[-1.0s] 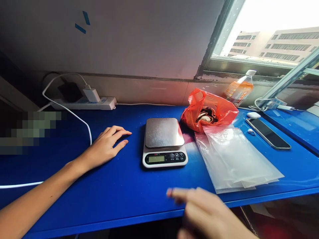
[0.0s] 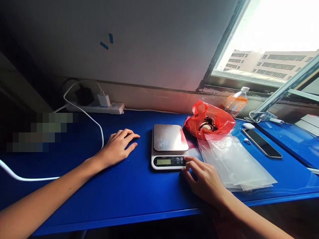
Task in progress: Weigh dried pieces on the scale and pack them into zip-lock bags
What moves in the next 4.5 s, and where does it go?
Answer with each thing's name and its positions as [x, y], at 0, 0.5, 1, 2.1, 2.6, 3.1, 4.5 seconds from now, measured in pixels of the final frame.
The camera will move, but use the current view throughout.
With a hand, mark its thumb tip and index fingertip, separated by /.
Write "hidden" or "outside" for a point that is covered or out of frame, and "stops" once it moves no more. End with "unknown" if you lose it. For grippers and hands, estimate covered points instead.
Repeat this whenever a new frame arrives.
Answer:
large round curled dried peel: [206, 127] [206, 127] [206, 127] [206, 127] [206, 127] [206, 127] [211, 122]
left hand: [136, 142]/[139, 137] [136, 142]/[138, 136] [146, 132]/[148, 128] [148, 145]/[151, 135] stops
right hand: [187, 167]/[186, 171] [187, 167]/[186, 170] [180, 172]/[176, 157] [222, 113]/[216, 112] [235, 149]/[227, 138] [219, 144]/[221, 138] [213, 120]/[210, 118]

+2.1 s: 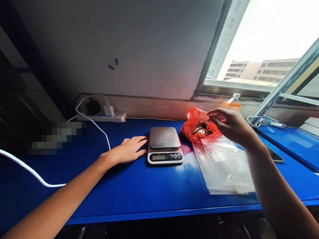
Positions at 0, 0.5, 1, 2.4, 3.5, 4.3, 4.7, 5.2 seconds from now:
large round curled dried peel: [201, 132] [201, 132] [201, 132] [205, 127] [162, 135] [158, 138] stops
left hand: [146, 150]/[149, 140] [146, 150]/[150, 141] [146, 149]/[149, 140] [146, 150]/[149, 141] [146, 150]/[149, 142] [157, 138]/[157, 134] [146, 135]/[146, 131] [147, 136]/[148, 132]
right hand: [209, 117]/[206, 117] [225, 150]/[220, 141] [214, 148]/[217, 143] [206, 124]/[203, 123] [160, 135]/[160, 129] [209, 123]/[205, 122] [198, 130]/[197, 127] [205, 127]/[198, 124]

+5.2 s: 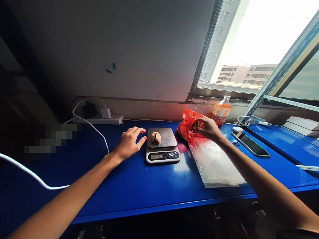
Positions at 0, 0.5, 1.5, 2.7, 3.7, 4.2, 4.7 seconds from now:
small pale dried peel: [195, 126] [172, 134] [165, 136] [165, 136] hidden hidden hidden
dark brown curled dried peel: hidden hidden [196, 127] [170, 136] [165, 143] stops
left hand: [146, 137]/[146, 133] [146, 138]/[147, 135] [148, 142]/[150, 136] [149, 141]/[151, 137] [149, 144]/[152, 139] [149, 143]/[152, 138] [149, 143]/[152, 136]
right hand: [199, 127]/[193, 124] [176, 133]/[175, 133] [200, 126]/[196, 125] [174, 137]/[177, 137] unknown

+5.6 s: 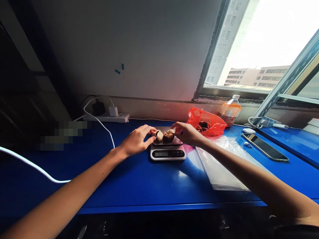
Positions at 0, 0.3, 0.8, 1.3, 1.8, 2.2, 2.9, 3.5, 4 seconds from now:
small pale dried peel: [170, 133] [171, 132] [174, 125] [181, 124] [182, 125] [175, 130] [171, 132] stops
dark brown curled dried peel: [168, 137] [168, 137] [168, 137] [168, 137] [168, 137] [168, 137] [180, 120] [202, 125] hidden
left hand: [155, 138]/[157, 133] [156, 140]/[158, 134] [156, 142]/[159, 133] [151, 134]/[152, 127] [152, 137]/[153, 130] [152, 138]/[153, 131] [154, 139]/[155, 132] [153, 138]/[155, 134] [154, 139]/[155, 135]
right hand: [174, 134]/[171, 131] [173, 132]/[171, 131] [172, 125]/[173, 121] [179, 126]/[180, 122] [181, 127]/[180, 121] [174, 129]/[175, 128] [184, 123]/[183, 122] [207, 126]/[205, 126] [212, 124]/[213, 126]

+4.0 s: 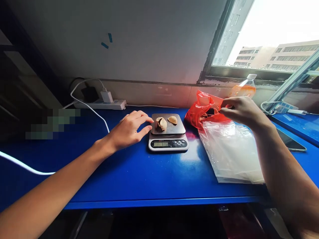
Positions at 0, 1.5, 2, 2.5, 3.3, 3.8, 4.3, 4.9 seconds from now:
right hand: [220, 109]/[221, 112] [191, 108]/[196, 110] unknown

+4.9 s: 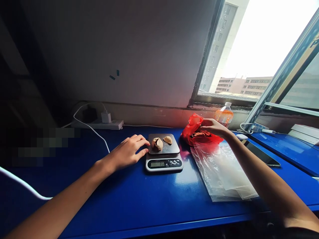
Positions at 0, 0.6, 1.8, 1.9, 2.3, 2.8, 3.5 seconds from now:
small dark dried peel: hidden [212, 127] [186, 139] [186, 138] [186, 137] [214, 119] hidden
left hand: [147, 150]/[150, 147] [148, 151]/[152, 148] [149, 150]/[152, 144] [149, 150]/[152, 145] [149, 150]/[152, 145] [148, 144]/[150, 141] [189, 120]/[197, 117]
right hand: [199, 130]/[201, 130] [210, 126]/[215, 128] [187, 140]/[187, 141] [187, 139]/[188, 141] [188, 138]/[188, 141] [215, 122]/[219, 120] [202, 127]/[197, 128]

